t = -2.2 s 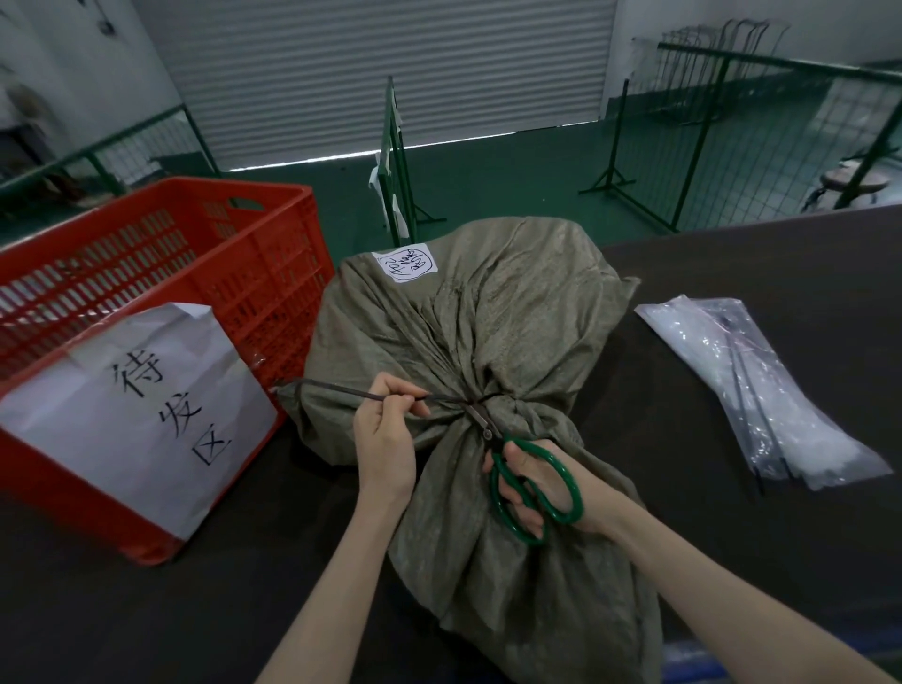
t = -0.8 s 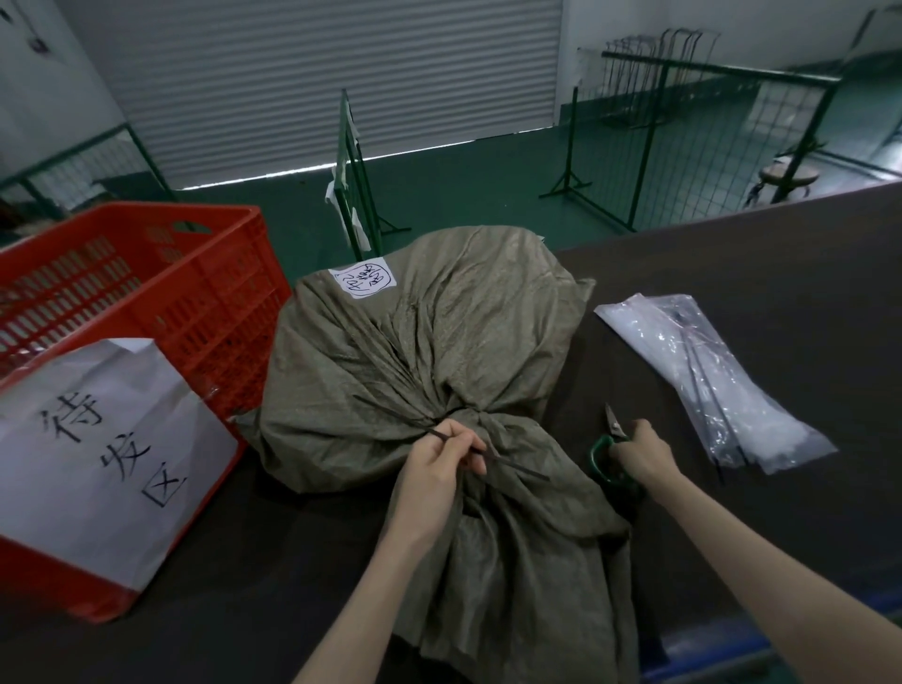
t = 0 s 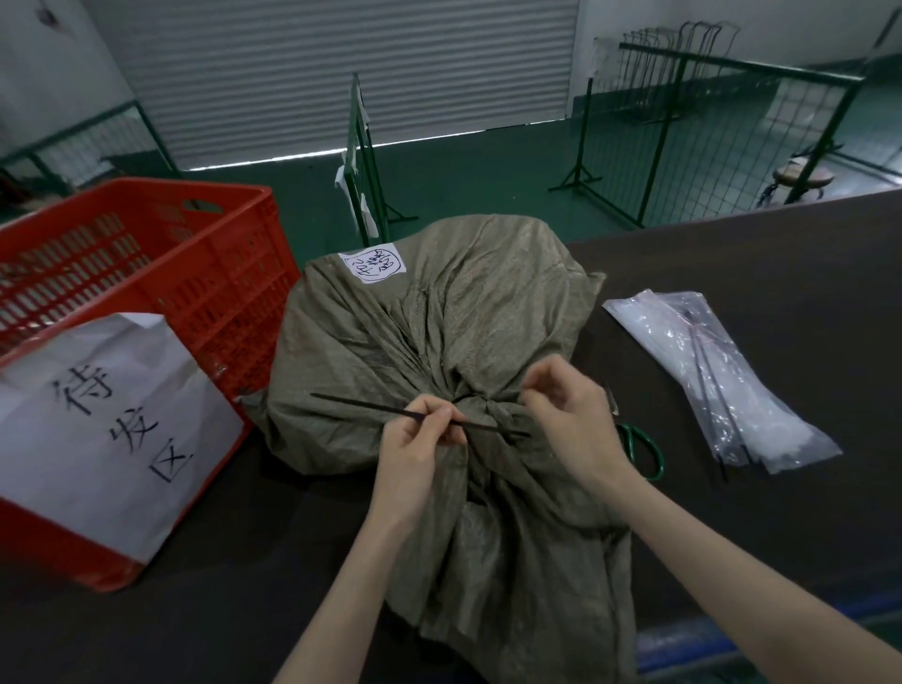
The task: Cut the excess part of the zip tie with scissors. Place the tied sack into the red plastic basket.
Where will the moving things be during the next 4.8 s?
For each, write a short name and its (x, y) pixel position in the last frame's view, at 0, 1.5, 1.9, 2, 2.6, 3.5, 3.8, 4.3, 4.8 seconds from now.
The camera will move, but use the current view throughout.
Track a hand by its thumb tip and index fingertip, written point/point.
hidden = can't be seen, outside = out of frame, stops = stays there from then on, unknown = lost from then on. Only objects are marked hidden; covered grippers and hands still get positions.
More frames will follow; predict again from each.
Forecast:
black zip tie tail: (420, 416) (143, 644) outside outside hidden hidden hidden hidden hidden
left hand: (448, 404)/(462, 422) (4, 613)/(45, 633) outside outside (153, 635)/(176, 618) (368, 424)/(366, 397) (318, 392)/(300, 367) (320, 384)/(299, 396) (310, 400)/(297, 391)
right hand: (524, 396)/(522, 393) (300, 576)/(310, 592) (268, 612)/(265, 632) (264, 617)/(263, 636) (297, 568)/(299, 582) (496, 393)/(495, 377) (516, 335)/(544, 309) (509, 304)/(538, 316) (517, 329)/(535, 327)

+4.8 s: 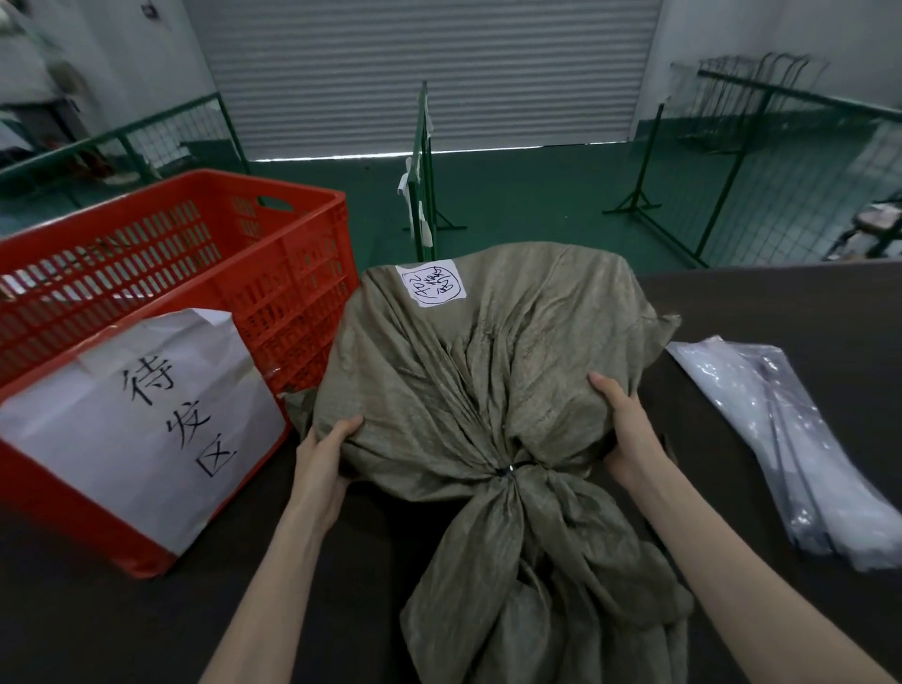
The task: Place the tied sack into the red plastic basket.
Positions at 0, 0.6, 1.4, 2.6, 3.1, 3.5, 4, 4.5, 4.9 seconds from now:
gray-green woven sack: (500, 416) (500, 393) (475, 123) (58, 183) (132, 253) (150, 253) (152, 252) (89, 246) (66, 231)
left hand: (361, 416)/(346, 404) (328, 396)/(327, 369) (181, 223)/(160, 165) outside outside (37, 318)/(23, 296) (209, 268)/(209, 232) (247, 282)/(223, 181) (243, 224)/(231, 168)
right hand: (588, 372)/(603, 369) (611, 370)/(628, 344) (646, 171)/(683, 125) (197, 103)/(225, 73) (195, 185)/(216, 160) (225, 196)/(233, 201) (266, 285)/(323, 225) (266, 236)/(276, 192) (253, 201)/(272, 156)

